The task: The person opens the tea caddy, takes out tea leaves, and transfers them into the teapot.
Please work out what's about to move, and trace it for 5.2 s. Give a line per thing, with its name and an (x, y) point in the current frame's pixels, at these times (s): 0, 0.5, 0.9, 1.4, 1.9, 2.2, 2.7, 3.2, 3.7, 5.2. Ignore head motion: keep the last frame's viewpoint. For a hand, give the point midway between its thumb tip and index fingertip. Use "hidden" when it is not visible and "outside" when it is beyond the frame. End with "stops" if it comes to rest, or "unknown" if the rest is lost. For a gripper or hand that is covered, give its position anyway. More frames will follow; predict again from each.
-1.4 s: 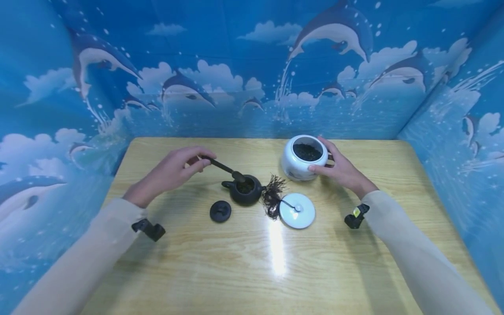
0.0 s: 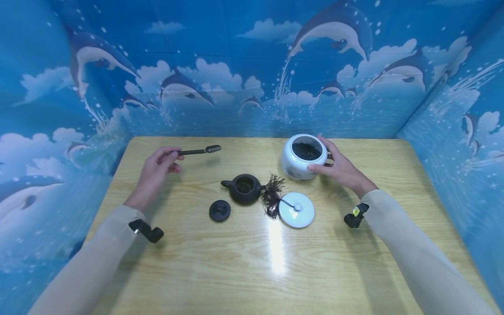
dark wooden tea scoop: (197, 151) (182, 155) (181, 159) stops
left hand: (177, 149) (164, 154) (163, 160) (165, 167) (167, 171) (167, 172) (163, 170) (169, 167) (185, 165) (220, 207)

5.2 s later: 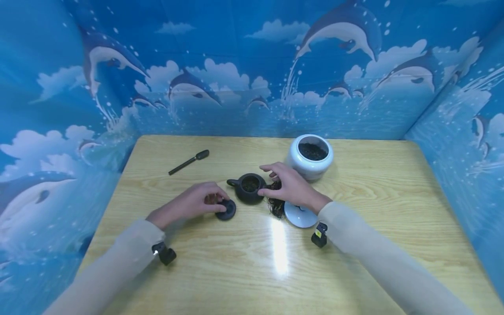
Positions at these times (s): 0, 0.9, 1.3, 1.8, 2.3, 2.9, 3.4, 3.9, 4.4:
small black teapot lid: (225, 209) (226, 209) (228, 204) (237, 191) (247, 184) stops
left hand: (226, 205) (223, 209) (225, 203) (235, 192) (243, 184) (249, 181) (250, 182) (251, 180) (262, 177)
right hand: (258, 180) (257, 186) (257, 186) (257, 186) (256, 186) (257, 186) (257, 185) (259, 182) (271, 159)

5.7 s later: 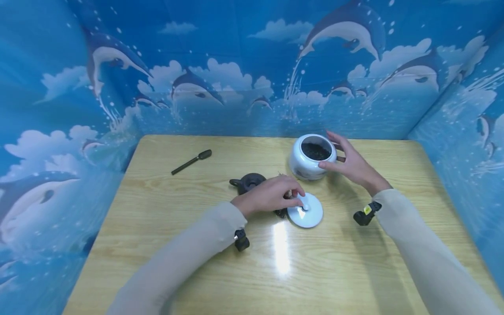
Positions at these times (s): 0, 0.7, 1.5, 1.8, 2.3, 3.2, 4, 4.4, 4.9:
white tea caddy lid with tassel: (305, 210) (305, 210) (308, 193) (306, 175) (306, 150) (319, 143) stops
left hand: (303, 201) (310, 211) (308, 192) (305, 174) (305, 148) (321, 141) (327, 141) stops

